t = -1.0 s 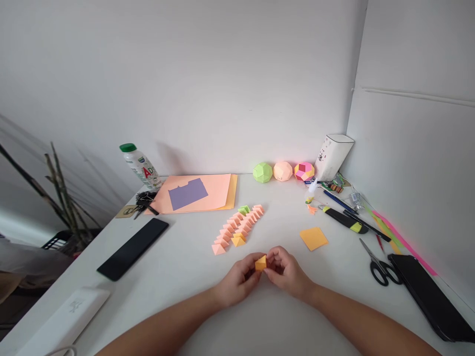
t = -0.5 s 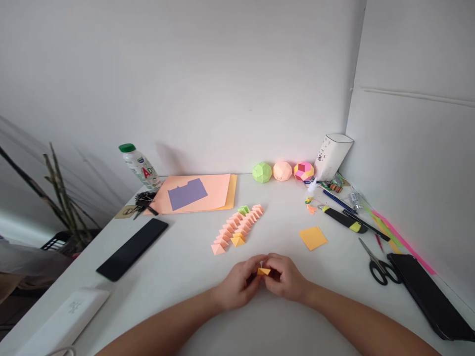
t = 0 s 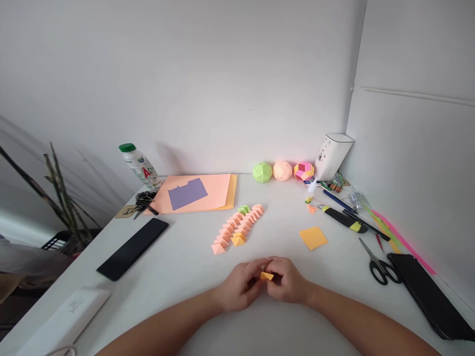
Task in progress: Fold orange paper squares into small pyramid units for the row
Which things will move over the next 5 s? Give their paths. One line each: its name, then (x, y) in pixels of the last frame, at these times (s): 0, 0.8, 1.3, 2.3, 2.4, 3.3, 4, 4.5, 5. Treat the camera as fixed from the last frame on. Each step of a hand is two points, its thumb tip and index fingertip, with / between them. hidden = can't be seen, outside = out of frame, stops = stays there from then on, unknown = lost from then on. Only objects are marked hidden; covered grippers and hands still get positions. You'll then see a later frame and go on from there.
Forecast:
orange folded paper pyramid unit: (267, 276) (268, 274) (261, 269) (265, 270) (265, 269) (263, 265) (260, 262) (261, 259) (265, 250)
left hand: (257, 284)/(272, 262) (264, 278)/(258, 285) (259, 271)/(248, 277) (259, 261)/(257, 279) (259, 262)/(262, 273) (259, 262)/(264, 266) (256, 257)/(259, 260) (255, 253)/(258, 255) (270, 294)/(283, 283)
right hand: (272, 283)/(275, 283) (270, 281)/(276, 281) (272, 278)/(267, 271) (269, 274)/(270, 274) (269, 272)/(270, 272) (264, 270)/(271, 277) (265, 262)/(266, 267) (268, 258)/(269, 262) (273, 248)/(274, 253)

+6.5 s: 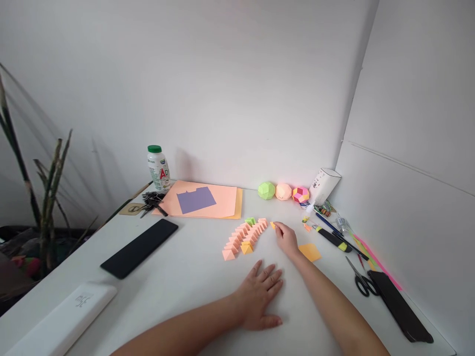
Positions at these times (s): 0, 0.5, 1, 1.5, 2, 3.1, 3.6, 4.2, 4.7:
right hand: (277, 227)/(272, 223) (270, 233)/(262, 227) (268, 235)/(260, 231) (265, 237)/(257, 234) (264, 241)/(254, 239) (241, 266)/(235, 250) (242, 250)/(240, 240) (241, 249)/(243, 230) (247, 243)/(248, 225)

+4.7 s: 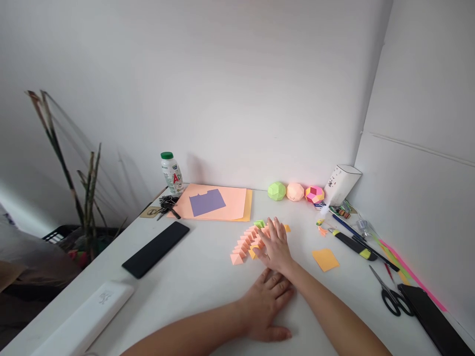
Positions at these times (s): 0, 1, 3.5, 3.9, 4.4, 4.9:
orange paper square: (325, 259) (324, 258) (286, 306) (277, 292) (279, 293) (279, 296)
right hand: (255, 248)/(256, 229) (323, 261)/(323, 249) (286, 301)/(279, 301) (286, 304)/(280, 308) (284, 291)/(285, 296) (283, 293)/(279, 287)

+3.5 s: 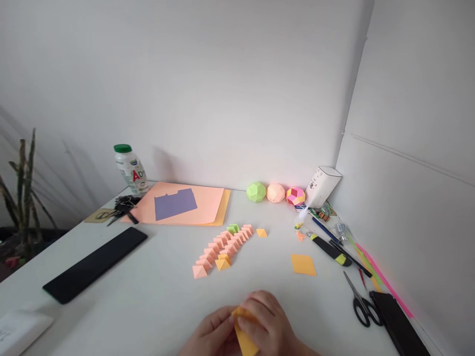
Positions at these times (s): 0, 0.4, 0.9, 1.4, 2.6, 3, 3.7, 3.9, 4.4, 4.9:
orange paper square: (246, 331) (235, 315) (238, 315) (238, 317) (236, 319) (236, 317) (236, 319) (236, 319) (237, 323) (238, 326)
right hand: (248, 324)/(240, 325) (247, 328)/(241, 332) (249, 309)/(249, 315) (247, 311)/(245, 303) (247, 310)/(249, 323) stops

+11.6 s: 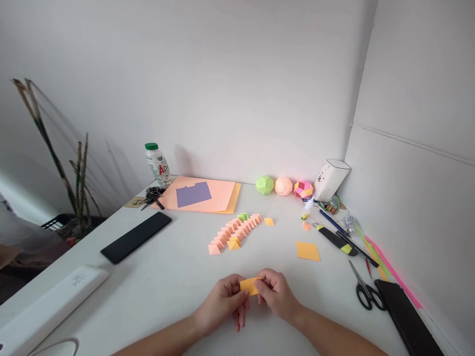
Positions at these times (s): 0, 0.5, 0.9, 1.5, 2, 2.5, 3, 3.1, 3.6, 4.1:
orange paper square: (250, 286) (251, 285) (251, 285) (251, 284) (255, 276) (261, 265) stops
left hand: (254, 288)/(248, 294) (254, 286)/(248, 292) (255, 288)/(247, 295) (253, 289)/(249, 296) (260, 280)/(258, 291) (258, 258)/(260, 275) (259, 259)/(257, 272) stops
right hand: (255, 281)/(257, 290) (257, 278)/(259, 287) (256, 278)/(259, 287) (256, 278)/(259, 287) (260, 269)/(262, 280) (266, 260)/(267, 270) (264, 263)/(264, 271) (264, 263)/(264, 271) (264, 264)/(263, 270) (264, 264)/(261, 269)

